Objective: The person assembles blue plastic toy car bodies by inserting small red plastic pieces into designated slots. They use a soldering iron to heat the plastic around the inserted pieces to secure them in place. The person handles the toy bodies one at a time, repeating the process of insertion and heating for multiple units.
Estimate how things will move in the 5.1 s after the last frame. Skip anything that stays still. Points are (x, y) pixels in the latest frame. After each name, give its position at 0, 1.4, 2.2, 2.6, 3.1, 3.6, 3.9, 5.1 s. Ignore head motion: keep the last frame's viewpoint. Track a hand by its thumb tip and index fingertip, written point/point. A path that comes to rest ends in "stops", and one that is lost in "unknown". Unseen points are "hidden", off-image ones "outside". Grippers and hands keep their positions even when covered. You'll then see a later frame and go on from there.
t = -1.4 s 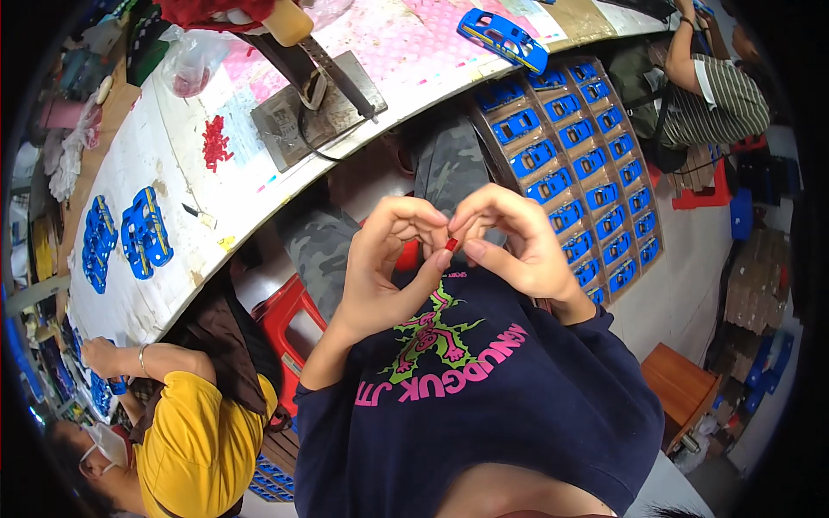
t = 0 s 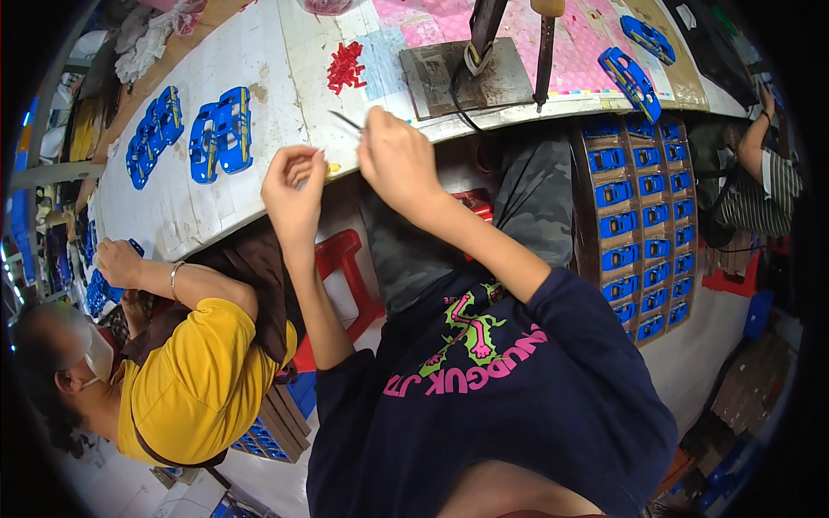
blue toy car body: (630, 83) (630, 83) (630, 83) (630, 83) (633, 121) (606, 251) (606, 257) (612, 283)
small craft knife: (350, 123) (387, 135) (306, 137) stops
small red plastic piece: (315, 155) (370, 127) (336, 168) (312, 202) (443, 212) (589, 233) (584, 237) hidden
left hand: (320, 155)/(313, 152) (369, 127)/(365, 126) (269, 167)/(267, 163) (309, 208)/(302, 202) (524, 234)/(521, 216) (579, 239)/(587, 223) (571, 252)/(573, 229) (577, 301)/(601, 279)
right hand: (367, 135)/(375, 129) (404, 162)/(403, 144) (331, 160)/(327, 129) (554, 170)/(563, 160) (629, 141)/(650, 120) (616, 287)/(613, 202) (612, 294)/(619, 208) (635, 295)/(581, 235)

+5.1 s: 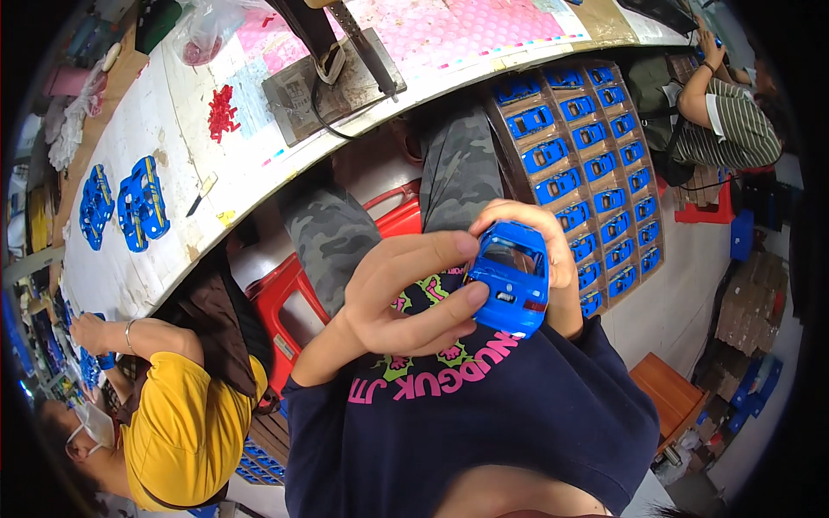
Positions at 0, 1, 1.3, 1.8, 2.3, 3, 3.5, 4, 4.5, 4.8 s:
blue toy car body: (509, 277) (438, 112) (445, 99) (451, 101) (451, 102) (450, 97) (450, 102) (450, 101) (428, 208) (237, 219)
left hand: (467, 307)/(475, 284) (372, 152)/(380, 133) (369, 137)/(386, 112) (363, 132)/(393, 103) (363, 131)/(395, 101) unknown
right hand: (549, 282)/(478, 223) (446, 134)/(462, 92) (443, 130)/(465, 75) (450, 134)/(468, 67) (451, 135)/(467, 64) (452, 131)/(466, 63) (451, 135)/(465, 64) (445, 133)/(464, 66) (439, 228)/(449, 188) (499, 332)/(476, 300)

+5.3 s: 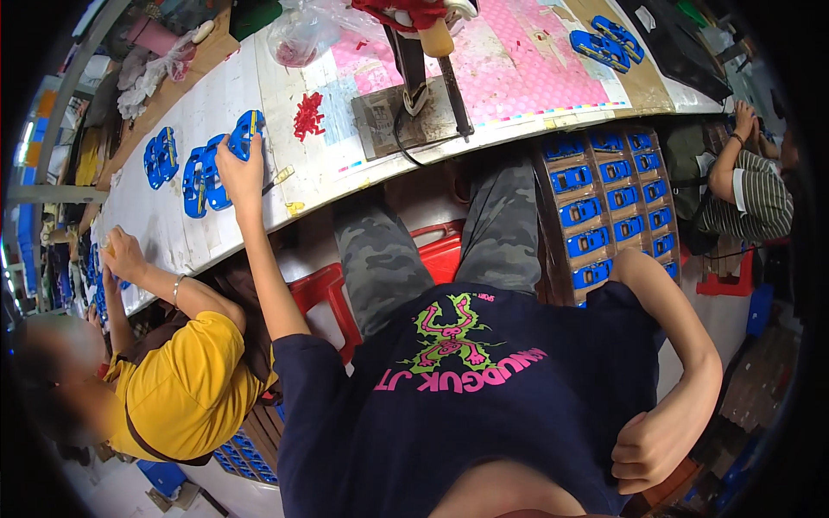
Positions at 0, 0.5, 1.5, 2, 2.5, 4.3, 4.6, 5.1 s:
blue toy car body: (246, 135) (237, 133) (233, 152) stops
blue toy car body: (598, 51) (598, 51) (595, 48) (617, 47) (636, 204) (556, 271) (564, 280) (570, 278)
small red plastic piece: hidden hidden hidden (300, 111) (364, 139) (517, 296) (527, 315) (532, 319)
left hand: (258, 133)/(226, 137) (249, 138)/(218, 135) (306, 113)/(304, 111) (300, 115)/(298, 111) (360, 147)/(347, 130) (497, 336)/(521, 291) (519, 341)/(545, 283) (522, 321)/(528, 310)
right hand: (634, 474)/(639, 467) (595, 516)/(605, 500) (606, 44)/(613, 53) (643, 56)/(633, 62) (690, 219)/(620, 142) (572, 375)/(525, 265) (575, 371)/(531, 257) (575, 366)/(538, 269)

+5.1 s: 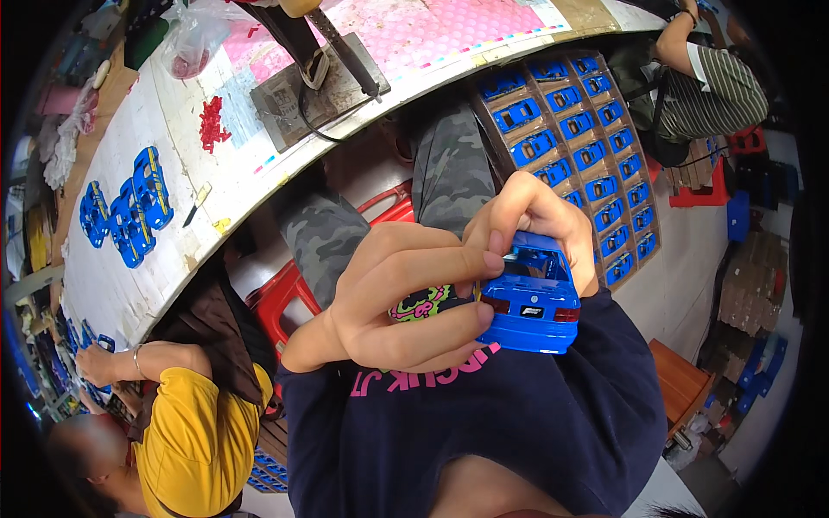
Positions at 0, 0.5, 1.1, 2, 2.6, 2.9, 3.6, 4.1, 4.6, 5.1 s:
blue toy car body: (528, 294) (541, 287) (568, 266) (421, 159) (426, 91) (431, 90) (428, 93) stops
left hand: (484, 311)/(485, 305) (484, 330)/(492, 315) (500, 322)/(519, 277) (369, 179)/(369, 177) (346, 139)/(368, 120) (336, 135)/(370, 112) (331, 131)/(372, 105) stops
right hand: (561, 339)/(491, 243) (563, 346)/(490, 251) (565, 330)/(489, 243) (490, 180)/(442, 140) (434, 119)/(452, 74) (424, 128)/(454, 62) (419, 130)/(451, 53) (421, 128)/(450, 51) (421, 128)/(446, 53) (419, 133)/(441, 58)

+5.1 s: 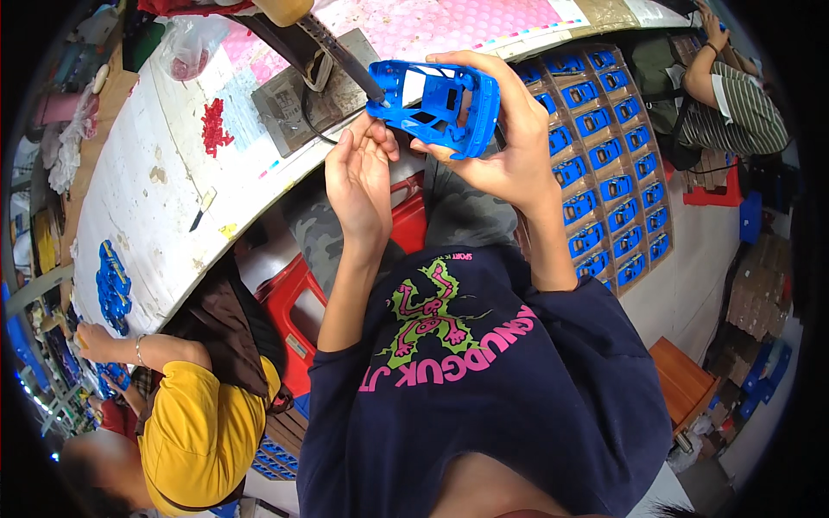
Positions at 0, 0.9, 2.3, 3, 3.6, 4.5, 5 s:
blue toy car body: (434, 106) (410, 231) (148, 218) stops
blue toy car body: hidden outside outside outside (500, 275) (450, 320) (483, 343)
small red plastic piece: hidden hidden (204, 132) (253, 200) (444, 238) (429, 262) (487, 301)
left hand: (337, 133)/(379, 105) (414, 249)/(402, 199) (205, 134)/(205, 136) (249, 208)/(245, 196) (447, 255)/(444, 236) (440, 272)/(438, 228) (481, 356)/(463, 276)
right hand: (425, 143)/(448, 62) (435, 264)/(450, 204) (566, 16)/(569, 4) (611, 5)/(597, 3) (496, 302)/(503, 217) (486, 290)/(467, 241) (499, 331)/(494, 265)

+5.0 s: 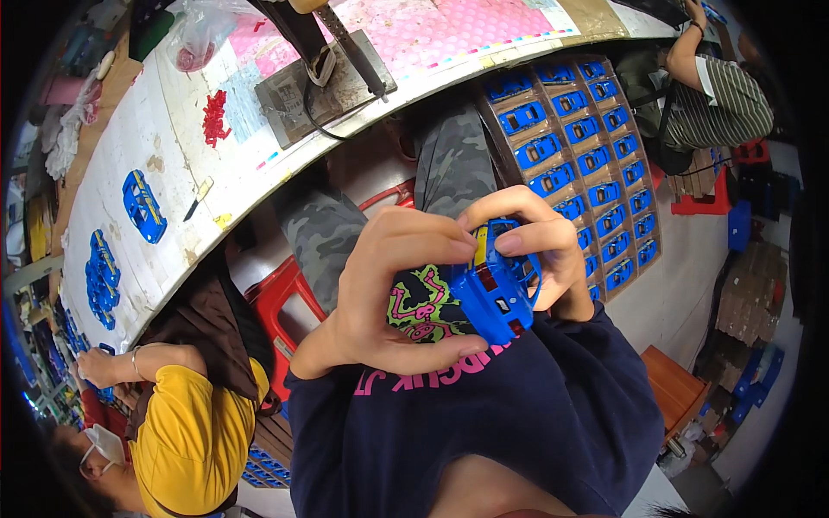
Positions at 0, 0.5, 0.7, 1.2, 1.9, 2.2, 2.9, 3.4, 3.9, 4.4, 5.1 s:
blue toy car body: (495, 285) (507, 289) (484, 249) (434, 152) (430, 83) (433, 86) (431, 97) (432, 98) (432, 96) (433, 98) (459, 154)
left hand: (481, 336)/(465, 245) (468, 314)/(485, 280) (448, 257)/(448, 217) (391, 176)/(379, 172) (350, 135)/(377, 111) (340, 134)/(376, 104) (339, 131)/(381, 104) (341, 132)/(382, 105) (344, 128)/(383, 102) (344, 128)/(384, 103) (415, 189)/(416, 165)
right hand: (496, 314)/(492, 241) (513, 324)/(493, 243) (522, 292)/(459, 202) (478, 168)/(456, 130) (427, 116)/(451, 59) (425, 124)/(454, 54) (423, 130)/(446, 59) (424, 131)/(448, 59) (424, 130)/(447, 59) (424, 131)/(448, 59) (461, 180)/(483, 133)

